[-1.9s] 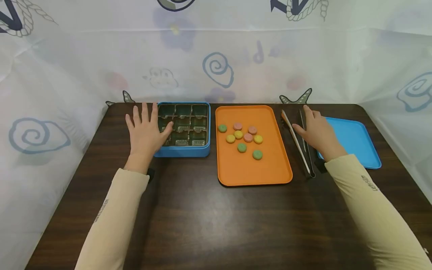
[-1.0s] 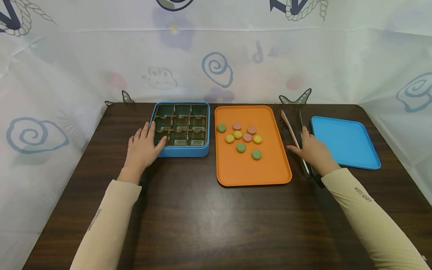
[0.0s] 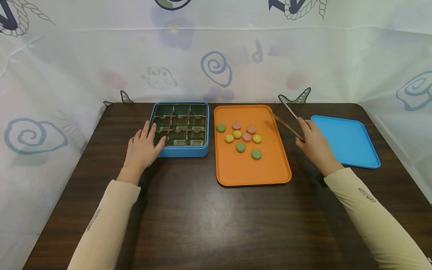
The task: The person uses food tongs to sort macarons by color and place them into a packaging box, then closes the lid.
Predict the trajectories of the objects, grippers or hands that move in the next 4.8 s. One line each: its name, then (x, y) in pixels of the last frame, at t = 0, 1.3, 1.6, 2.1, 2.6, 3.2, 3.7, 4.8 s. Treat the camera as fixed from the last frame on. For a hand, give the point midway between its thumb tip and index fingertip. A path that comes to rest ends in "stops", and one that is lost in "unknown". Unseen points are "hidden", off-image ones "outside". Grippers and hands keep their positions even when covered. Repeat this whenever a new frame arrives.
metal food tongs: (299, 131) (270, 131) (268, 130) (264, 128) (263, 128) (264, 128) (264, 122) (233, 110)
pink macaron: (236, 125) (236, 125) (236, 125) (236, 125) (236, 125) (237, 123) (235, 117) (204, 106)
right hand: (291, 128) (260, 132) (258, 132) (254, 129) (255, 129) (255, 128) (255, 124) (225, 111)

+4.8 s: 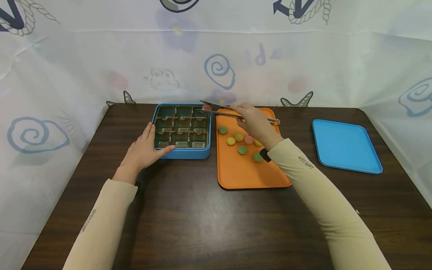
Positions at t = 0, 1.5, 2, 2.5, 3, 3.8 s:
metal food tongs: (236, 113) (241, 114) (262, 119) (274, 125) (281, 132) (283, 135)
pink macaron: (207, 108) (201, 117) stops
right hand: (228, 113) (232, 114) (252, 118) (264, 126) (271, 132) (271, 135)

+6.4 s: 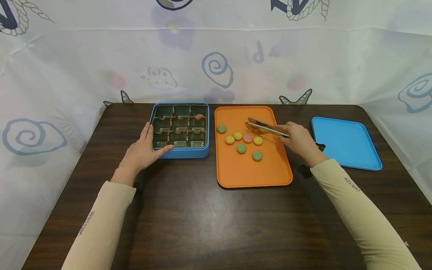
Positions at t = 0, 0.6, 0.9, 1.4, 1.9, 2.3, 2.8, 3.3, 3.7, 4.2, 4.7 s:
metal food tongs: (282, 132) (282, 131) (281, 127) (267, 119) (237, 121) (229, 124) (226, 125) (240, 121) (259, 122) (274, 133) (278, 141)
pink macaron: (252, 125) (252, 124) (250, 120) (234, 112) (202, 118) (195, 123) (197, 130) stops
right hand: (271, 133) (272, 132) (270, 128) (255, 121) (225, 122) (216, 126) (214, 127) (225, 122) (249, 123) (262, 134) (265, 141)

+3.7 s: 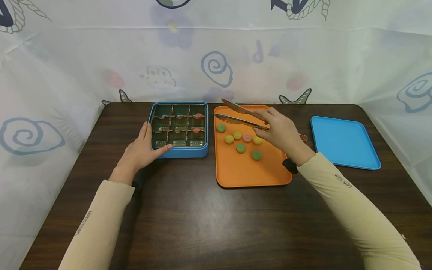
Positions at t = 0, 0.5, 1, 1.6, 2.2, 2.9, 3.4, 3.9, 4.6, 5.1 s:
metal food tongs: (259, 121) (274, 133) (278, 140) (277, 141) (275, 142) (276, 141) (277, 134) (258, 128) (232, 136) (230, 138)
pink macaron: (247, 138) (247, 138) (247, 138) (247, 138) (245, 136) (246, 134) (245, 127) (226, 121) (197, 132) (196, 135)
right hand: (248, 123) (262, 133) (265, 141) (264, 142) (262, 143) (263, 141) (264, 135) (245, 129) (219, 137) (216, 139)

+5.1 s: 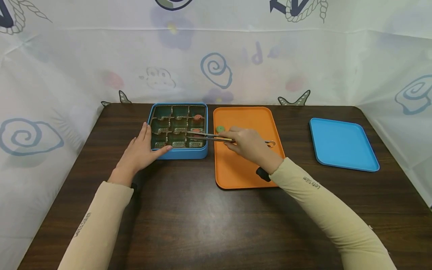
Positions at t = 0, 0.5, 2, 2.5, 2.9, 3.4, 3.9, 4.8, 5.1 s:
metal food tongs: (229, 139) (229, 137) (288, 141) (287, 143) (287, 144) (286, 144) (283, 139) (260, 115) (242, 110)
yellow macaron: (257, 143) (257, 143) (257, 143) (257, 143) (258, 141) (257, 140) (254, 133) (229, 109) (212, 105)
right hand: (216, 140) (217, 138) (275, 142) (275, 145) (275, 145) (273, 146) (271, 141) (247, 117) (230, 112)

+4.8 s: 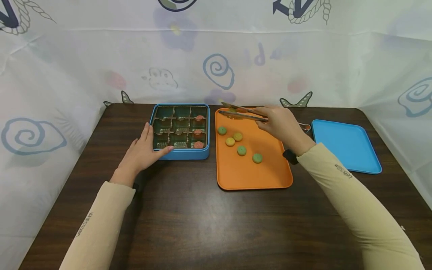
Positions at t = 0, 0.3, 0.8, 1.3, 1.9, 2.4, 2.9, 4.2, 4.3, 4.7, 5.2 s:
metal food tongs: (262, 116) (244, 111) (214, 110) (208, 113) (214, 111) (236, 111) (263, 125) (273, 139) (272, 139) (268, 138) (267, 139)
yellow macaron: (232, 110) (215, 106) (188, 107) (185, 110) (181, 118) stops
right hand: (249, 118) (232, 112) (203, 110) (197, 114) (205, 111) (224, 111) (248, 126) (258, 141) (258, 140) (254, 139) (254, 141)

